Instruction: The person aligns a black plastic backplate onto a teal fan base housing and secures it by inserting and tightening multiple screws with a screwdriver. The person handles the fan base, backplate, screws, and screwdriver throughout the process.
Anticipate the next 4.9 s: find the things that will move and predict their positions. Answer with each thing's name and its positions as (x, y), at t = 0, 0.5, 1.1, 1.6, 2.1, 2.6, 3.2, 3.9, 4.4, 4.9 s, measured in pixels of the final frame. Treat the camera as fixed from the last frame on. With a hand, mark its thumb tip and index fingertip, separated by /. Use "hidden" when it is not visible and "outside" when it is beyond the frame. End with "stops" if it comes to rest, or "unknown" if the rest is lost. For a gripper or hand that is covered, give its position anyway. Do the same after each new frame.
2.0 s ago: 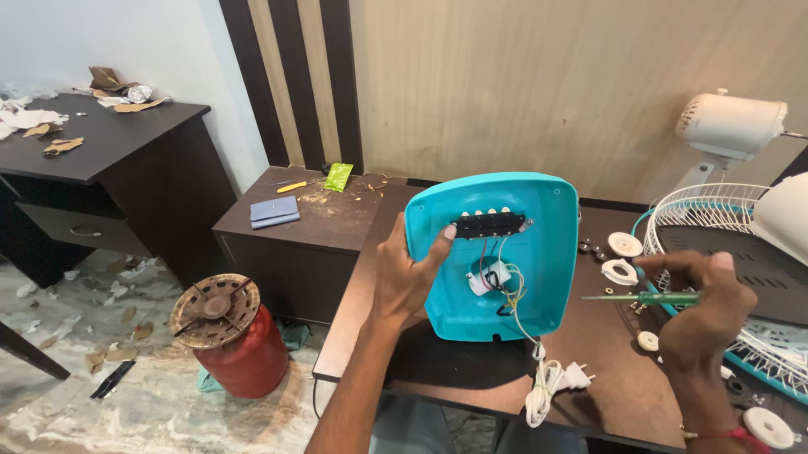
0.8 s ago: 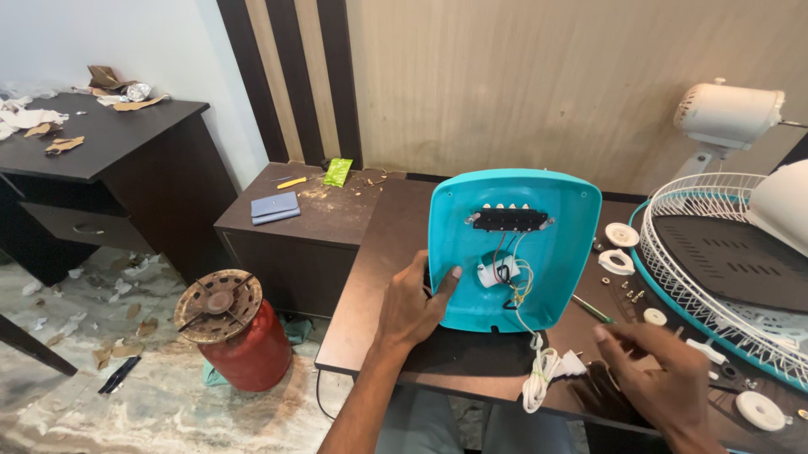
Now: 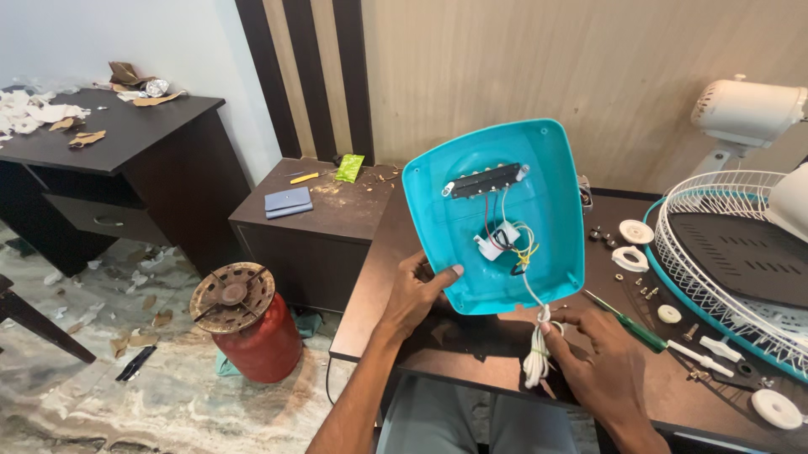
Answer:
teal fan base housing: (496, 217) (492, 206) (486, 202) (488, 206) (496, 212) (493, 212) (492, 222) (497, 237) (495, 241) (498, 244)
black plastic backplate: (745, 257) (745, 257) (745, 257) (745, 257) (745, 257) (745, 257) (745, 257) (743, 257) (762, 246) (792, 233)
bundled white power cord: (539, 353) (528, 342) (527, 340) (528, 342) (518, 333) (514, 331) (513, 337) (525, 345) (529, 351) (530, 360)
left hand: (461, 269)/(462, 262) (464, 278)/(459, 262) (458, 274)/(456, 259) (461, 277)/(458, 263) (462, 282)/(461, 273) (457, 279)/(458, 277) (452, 276)/(454, 275) (446, 280)/(454, 278) (446, 276)/(457, 271) (444, 271)/(452, 251)
right hand: (548, 330)/(557, 320) (541, 325)/(544, 311) (531, 320)/(538, 309) (532, 313)/(531, 305) (533, 310)/(535, 300) (541, 315)/(585, 288) (563, 307)/(609, 268) (760, 318)/(760, 281) (782, 287)/(791, 282) outside

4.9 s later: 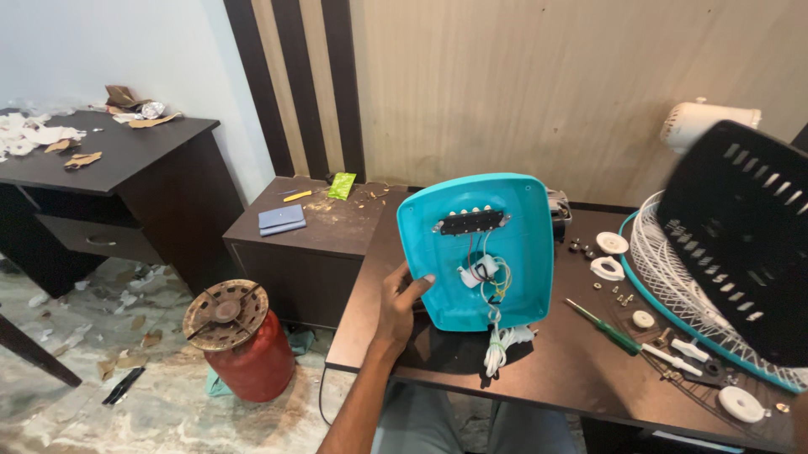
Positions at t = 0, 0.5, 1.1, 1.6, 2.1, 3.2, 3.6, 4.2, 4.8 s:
teal fan base housing: (478, 252) (475, 250) (410, 196) stops
black plastic backplate: (745, 240) (685, 235) (563, 243) (508, 248) (521, 262) (511, 269) (486, 259) (474, 258) (478, 259)
left hand: (430, 278)/(438, 260) (409, 269)/(409, 240) (397, 272)/(379, 244) (412, 256)/(405, 231) (430, 241)/(408, 203) (457, 249)/(454, 236) (440, 261)/(418, 237) (427, 257)/(398, 233) (430, 260)/(401, 233)
right hand: (792, 307)/(780, 305) (792, 307)/(762, 291) (649, 289)/(646, 286) (583, 298)/(576, 281) (623, 263)/(613, 255) (574, 209)/(602, 176) (538, 241)/(564, 201) (545, 234)/(555, 198) (544, 231)/(552, 197)

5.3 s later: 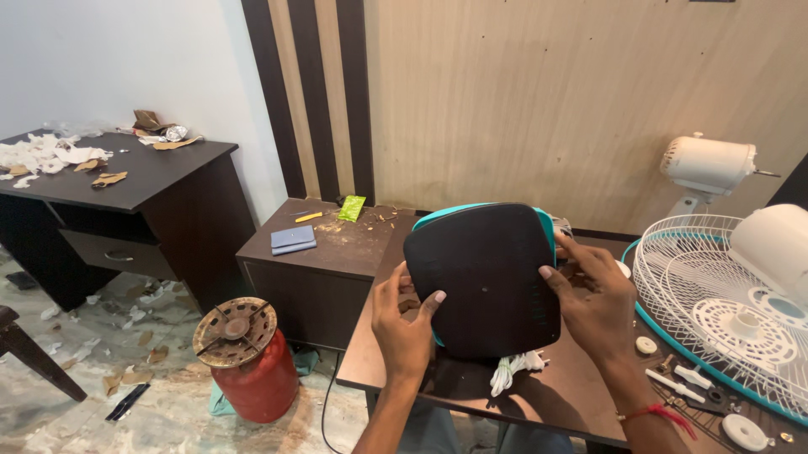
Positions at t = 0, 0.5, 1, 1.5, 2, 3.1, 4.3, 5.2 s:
teal fan base housing: (442, 213) (451, 207) (508, 174) (439, 187) (445, 189) (443, 189) (449, 175) (414, 155)
black plastic backplate: (484, 281) (494, 277) (503, 260) (502, 259) (504, 265) (503, 265) (506, 259) (487, 214)
bundled white power cord: (513, 370) (513, 370) (521, 366) (517, 367) (519, 368) (512, 377) (510, 377) (507, 327)
left hand: (445, 298)/(408, 262) (459, 290)/(416, 241) (463, 274)/(423, 217) (460, 272)/(421, 217) (463, 277)/(423, 222) (454, 260)/(428, 224) (473, 239)/(454, 240) (470, 222)/(445, 225)
right hand: (544, 272)/(557, 232) (547, 290)/(569, 249) (559, 271)/(575, 230) (558, 273)/(576, 233) (559, 280)/(578, 241) (563, 279)/(581, 242) (522, 302)/(543, 270) (522, 317)/(523, 313)

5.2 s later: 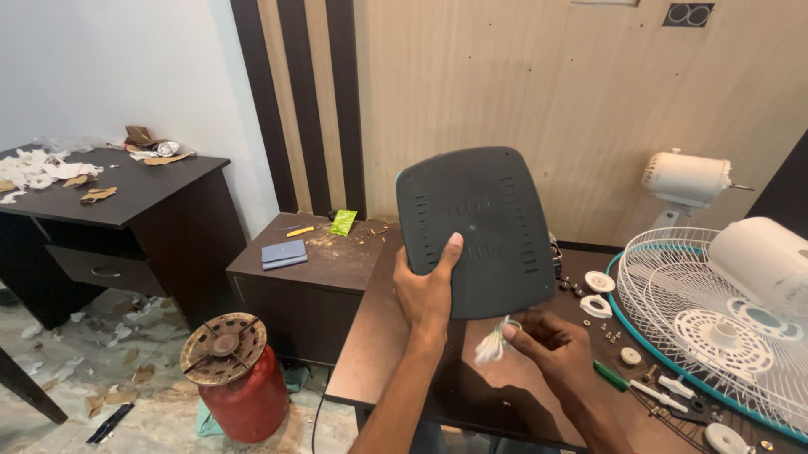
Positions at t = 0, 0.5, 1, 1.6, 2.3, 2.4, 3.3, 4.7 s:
teal fan base housing: (400, 177) (387, 189) (384, 192) (398, 227) (481, 222) (476, 221) stops
black plastic backplate: (475, 231) (467, 223) (463, 226) (475, 283) (484, 302) (478, 301) stops
bundled white power cord: (495, 342) (484, 332) (490, 334) (485, 389) stops
left hand: (458, 239)/(434, 241) (450, 231)/(428, 238) (446, 234)/(425, 241) (474, 294)/(444, 283) (476, 315)/(451, 301) (471, 313)/(451, 304) (467, 311)/(453, 315) (460, 307)/(448, 305)
right hand: (511, 331)/(511, 327) (490, 323)/(501, 307) (524, 303)/(524, 297) (517, 334)/(535, 293) (582, 315)/(589, 277) (603, 299)/(602, 275) (586, 291)/(591, 290) (597, 270)/(619, 263)

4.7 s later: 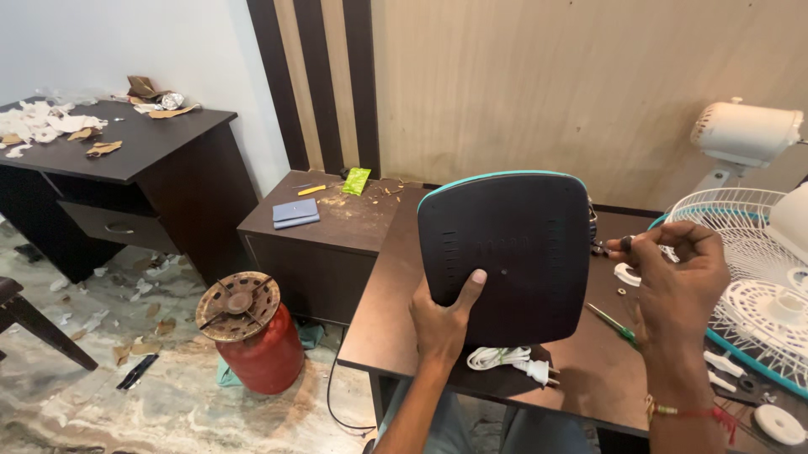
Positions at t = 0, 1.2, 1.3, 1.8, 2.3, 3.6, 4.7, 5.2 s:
teal fan base housing: (499, 174) (539, 180) (548, 180) (550, 181) (567, 186) (562, 151) hidden hidden
black plastic backplate: (504, 264) (493, 273) (497, 272) (505, 274) (512, 277) (513, 255) (473, 223) (472, 225)
bundled white power cord: (508, 361) (508, 361) (508, 361) (508, 361) (508, 361) (527, 357) (540, 324) (544, 329)
screw with black rubber foot: (626, 243) (553, 230) (557, 227) (582, 217) (583, 216) (633, 223) hidden hidden
left hand: (483, 274)/(468, 272) (515, 198)/(513, 175) (529, 199)/(528, 178) (545, 201)/(519, 181) (560, 204)/(534, 185) (544, 159)/(519, 156) (424, 129)/(420, 145) (428, 132)/(423, 145)
right hand: (638, 236)/(665, 228) (553, 234)/(564, 217) (547, 244)/(563, 219) (586, 222)/(589, 208) (591, 220)/(594, 205) (645, 228)/(633, 212) (549, 296)/(546, 293) (552, 300)/(552, 299)

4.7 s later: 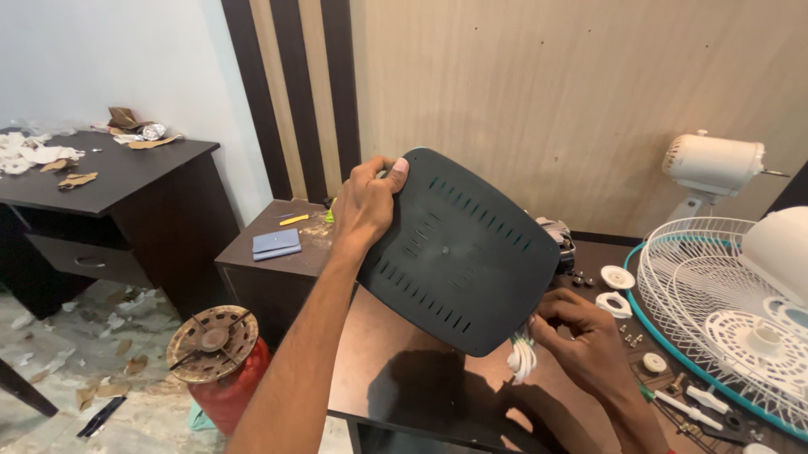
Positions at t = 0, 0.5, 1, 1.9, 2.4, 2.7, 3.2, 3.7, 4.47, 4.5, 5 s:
teal fan base housing: hidden hidden hidden hidden hidden (455, 162) (472, 175) (469, 200) stops
black plastic backplate: (452, 251) (451, 253) (447, 255) (452, 259) (478, 255) (478, 264) (482, 275) (490, 290) stops
bundled white power cord: (521, 353) (526, 358) (543, 353) (543, 364) (556, 358) (556, 366) (543, 369) stops
screw with black rubber foot: hidden hidden hidden hidden hidden hidden (570, 256) (530, 228) (499, 236) (500, 234) (509, 220)
left hand: (402, 158)/(399, 173) (405, 161)/(402, 174) (390, 163)/(399, 181) (417, 181)/(405, 179) (442, 213)/(424, 200) (460, 235)/(422, 200) (471, 248)/(438, 211) (488, 263)/(453, 219) (491, 266)/(458, 231) stops
right hand: (530, 325)/(526, 321) (533, 328)/(533, 327) (539, 313)/(525, 301) (526, 315)/(515, 306) (548, 307)/(529, 313) (544, 318)/(527, 314) (583, 276)/(577, 248) (537, 237)/(528, 228) (501, 248)/(496, 227) (500, 247)/(495, 225) (513, 229)/(510, 209)

